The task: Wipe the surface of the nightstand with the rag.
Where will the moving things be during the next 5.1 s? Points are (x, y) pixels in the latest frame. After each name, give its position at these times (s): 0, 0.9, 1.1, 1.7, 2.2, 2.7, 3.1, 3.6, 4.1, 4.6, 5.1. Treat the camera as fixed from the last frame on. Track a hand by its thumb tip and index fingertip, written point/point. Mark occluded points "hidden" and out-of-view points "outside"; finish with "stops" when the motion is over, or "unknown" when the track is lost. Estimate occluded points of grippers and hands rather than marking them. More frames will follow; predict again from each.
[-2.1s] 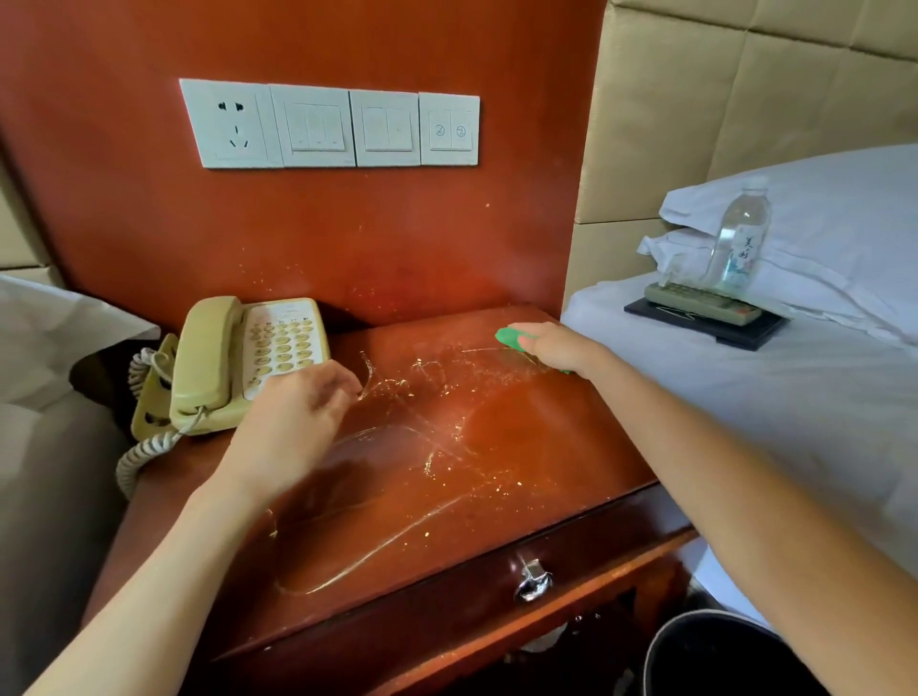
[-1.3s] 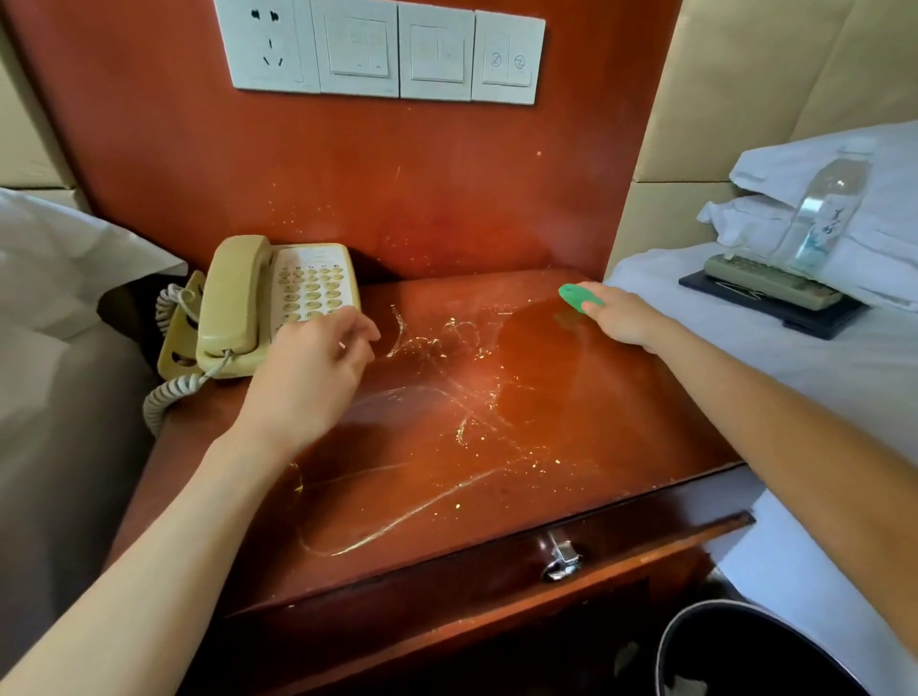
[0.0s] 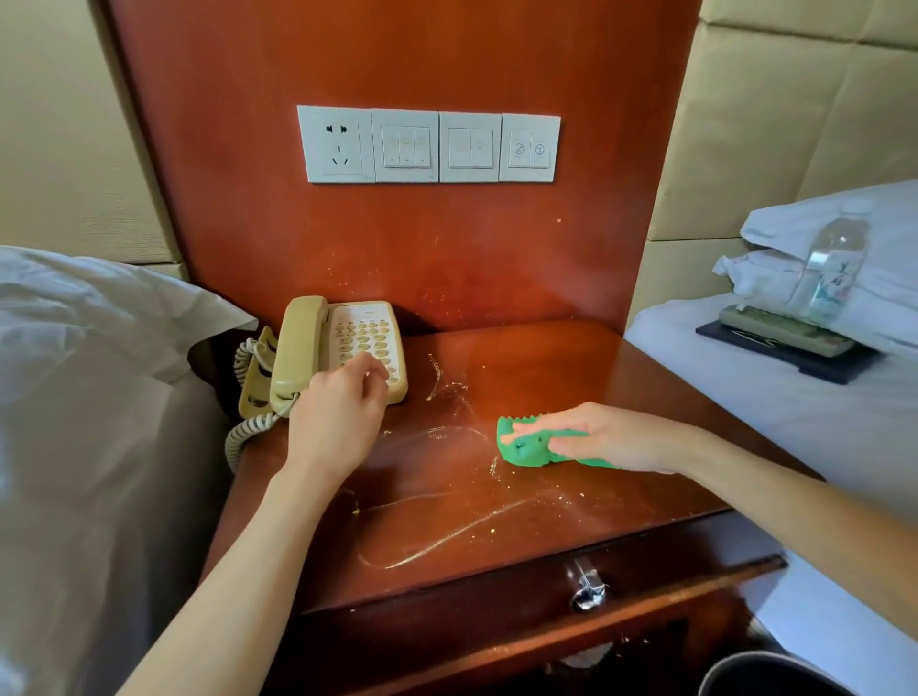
green rag: (534, 445) (441, 332) (419, 343) (448, 420) (456, 421) (371, 445) (253, 550) (471, 446) (363, 447) (300, 519) (470, 460)
left hand: (371, 371)/(384, 376) (316, 359)/(325, 367) (314, 361)/(321, 370) (285, 369)/(302, 374) (216, 413)/(252, 410) (158, 441)/(191, 434) (158, 443)/(185, 437) (164, 446)/(197, 440) (153, 427)/(185, 420) (141, 427)/(164, 421) (337, 430)/(367, 434)
right hand: (542, 445)/(506, 433) (447, 332)/(435, 324) (425, 344)/(413, 333) (454, 425)/(417, 419) (448, 416)/(423, 412) (360, 442)/(333, 432) (282, 544)/(214, 545) (505, 435)/(454, 460) (376, 443)/(358, 435) (202, 590)/(252, 494) (429, 487)/(434, 435)

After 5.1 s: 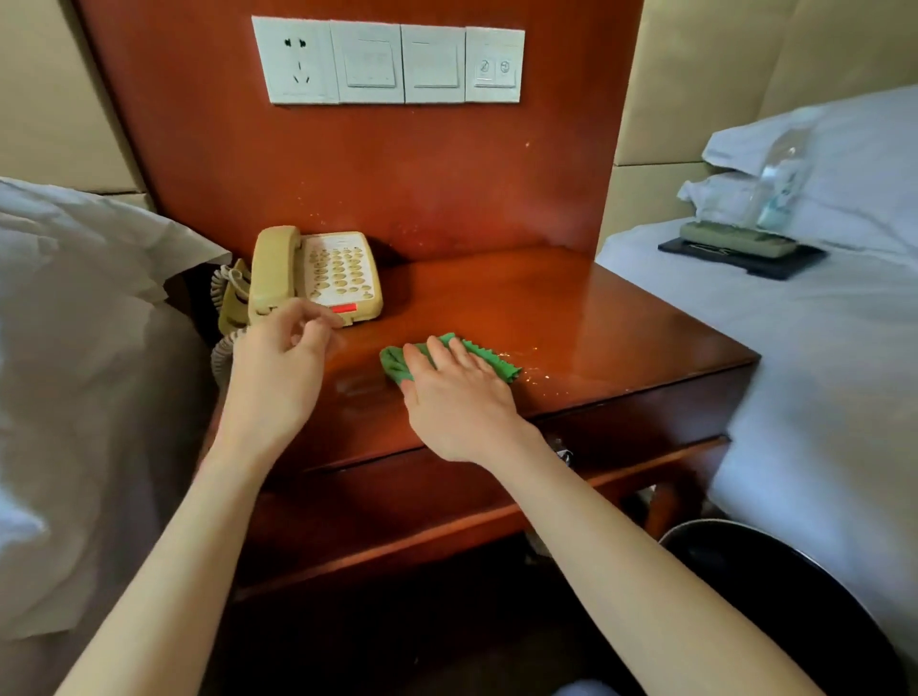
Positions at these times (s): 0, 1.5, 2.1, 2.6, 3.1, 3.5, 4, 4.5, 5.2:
green rag: (445, 354) (642, 301) (694, 376) (524, 297) (498, 358) (544, 276) (522, 252) (411, 264) (481, 359)
left hand: (317, 319)/(345, 322) (427, 302)/(443, 307) (424, 303)/(442, 309) (346, 285)/(367, 292) (271, 311)/(301, 313) (290, 318)/(313, 328) (300, 313)/(310, 331) (292, 316)/(296, 333) (350, 323)/(358, 333)
right hand: (408, 377)/(410, 336) (654, 290)/(626, 279) (692, 363)/(641, 346) (527, 295)/(508, 283) (496, 367)/(461, 344) (544, 275)/(537, 263) (520, 248)/(524, 242) (395, 275)/(385, 263) (466, 362)/(448, 340)

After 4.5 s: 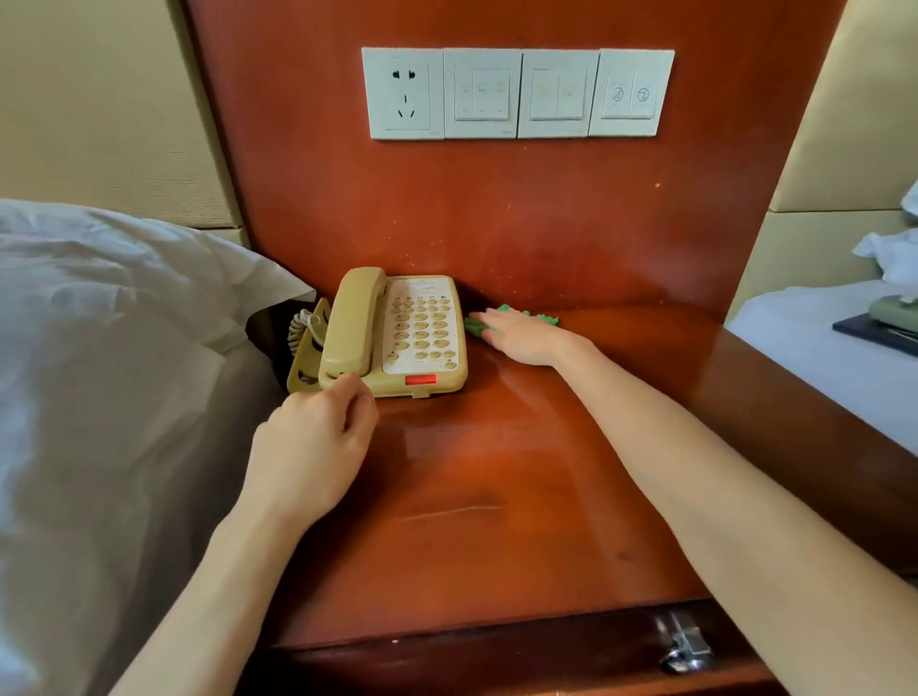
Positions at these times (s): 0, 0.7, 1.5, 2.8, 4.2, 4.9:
green rag: (502, 317) (588, 484) (637, 471) (604, 464) (834, 455) (292, 469)
left hand: (362, 394)/(365, 413) (428, 416)/(435, 426) (604, 461)/(583, 442) (515, 421)/(512, 406) (579, 427)/(617, 442) (121, 401)/(136, 380)
right hand: (484, 330)/(473, 312) (572, 497)/(547, 452) (682, 447)/(670, 416) (706, 420)/(683, 392) (847, 465)/(820, 420) (282, 481)/(257, 448)

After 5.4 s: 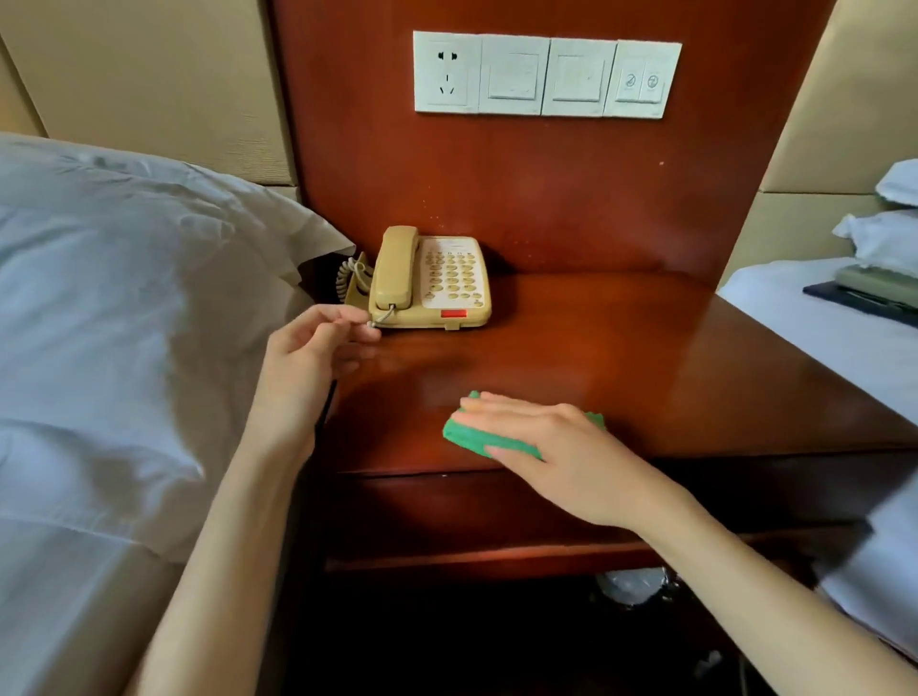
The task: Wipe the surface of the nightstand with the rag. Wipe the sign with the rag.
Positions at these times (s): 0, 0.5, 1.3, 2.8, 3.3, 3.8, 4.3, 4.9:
green rag: (491, 436) (770, 374) (650, 323) (711, 380) stops
acrylic sign stand with printed notice: outside outside outside outside outside outside (844, 206) (638, 259)
left hand: (342, 325)/(371, 320) (565, 333)/(589, 349) (504, 333)/(500, 334) (613, 316)/(620, 323) (778, 302)/(795, 311) (776, 277)/(795, 288) (697, 198)/(717, 240) (620, 314)/(595, 280)
right hand: (491, 443)/(450, 404) (782, 376)/(776, 347) (659, 322)/(646, 296) (754, 342)/(752, 306) outside outside outside (711, 297)/(695, 253)

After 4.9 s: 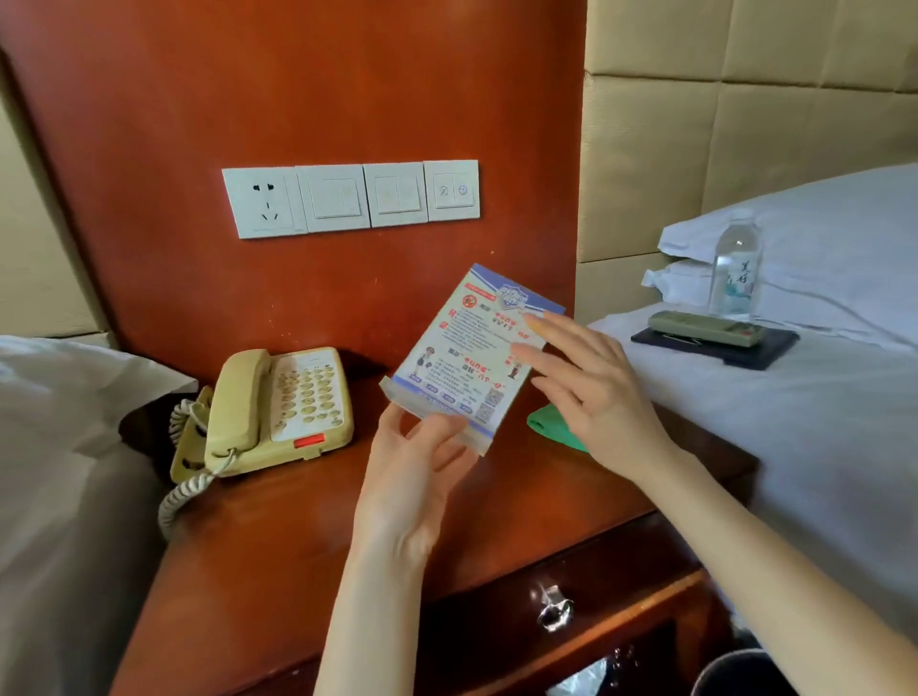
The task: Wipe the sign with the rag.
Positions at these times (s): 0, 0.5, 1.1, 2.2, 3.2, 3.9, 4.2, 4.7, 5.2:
green rag: (554, 426) (555, 424) (623, 367) (590, 361) (578, 366) (500, 426) (610, 367) (594, 385) (546, 379)
acrylic sign stand with printed notice: (470, 354) (434, 375) (551, 397) (530, 401) (506, 429) (493, 375) (524, 388) (531, 356) (455, 393)
left hand: (462, 415)/(438, 381) (414, 407)/(397, 397) (513, 422)/(491, 377) (493, 437)/(481, 374) (435, 406)/(465, 426) (425, 386)/(457, 394) (456, 380)/(474, 385) (471, 397)/(482, 391) (430, 384)/(437, 362)
right hand: (543, 376)/(516, 340) (563, 420)/(547, 402) (636, 379)/(642, 335) (597, 371)/(609, 324) (566, 385)/(568, 346) (524, 447)/(474, 413) (598, 361)/(607, 326) (572, 367)/(564, 342) (523, 401)/(518, 381)

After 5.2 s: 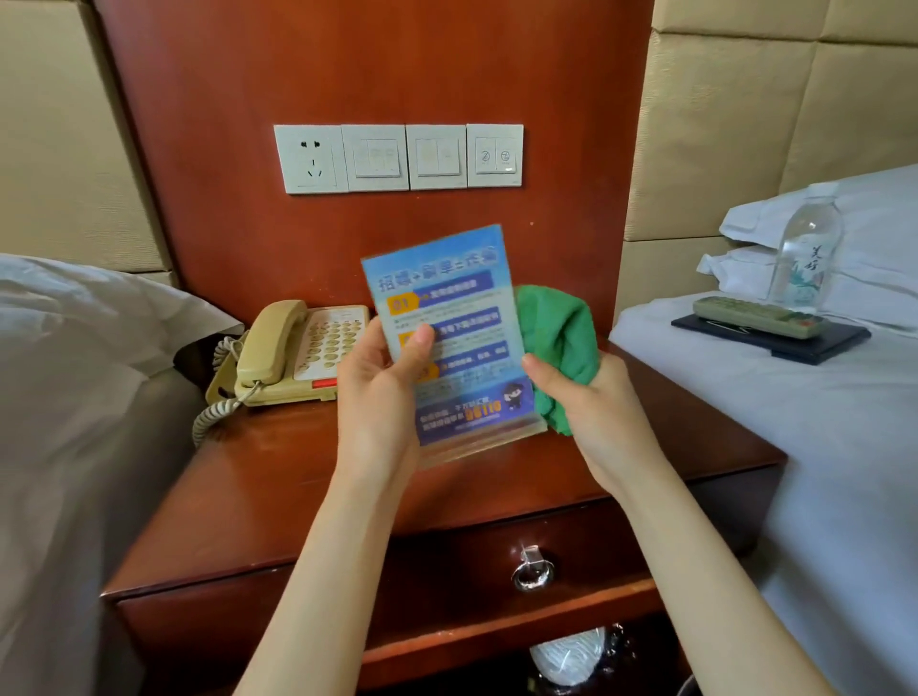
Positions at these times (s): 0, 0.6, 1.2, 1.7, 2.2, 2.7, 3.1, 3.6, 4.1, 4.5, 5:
green rag: (556, 344) (505, 397) (480, 410) (531, 397) (473, 423) (493, 409) (503, 385) (487, 414) (490, 416) (500, 411) (500, 411)
acrylic sign stand with printed notice: (453, 342) (408, 327) (420, 343) (411, 359) (375, 313) (390, 313) (403, 326) (406, 285) stops
left hand: (428, 329)/(436, 308) (391, 322)/(396, 298) (379, 312)/(433, 345) (398, 342)/(400, 316) (367, 320)/(354, 292) (382, 321)/(380, 293) (399, 325)/(401, 308) (393, 280)/(394, 265) (389, 287)/(379, 270) (376, 257)/(377, 255) (593, 309)/(612, 317)
right hand: (521, 357)/(518, 337) (531, 411)/(486, 378) (467, 428)/(459, 416) (549, 409)/(510, 374) (463, 426)/(439, 406) (467, 415)/(452, 385) (530, 400)/(501, 343) (497, 408)/(479, 369) (500, 411)/(483, 372) (498, 403)/(497, 354) (748, 317)/(738, 295)

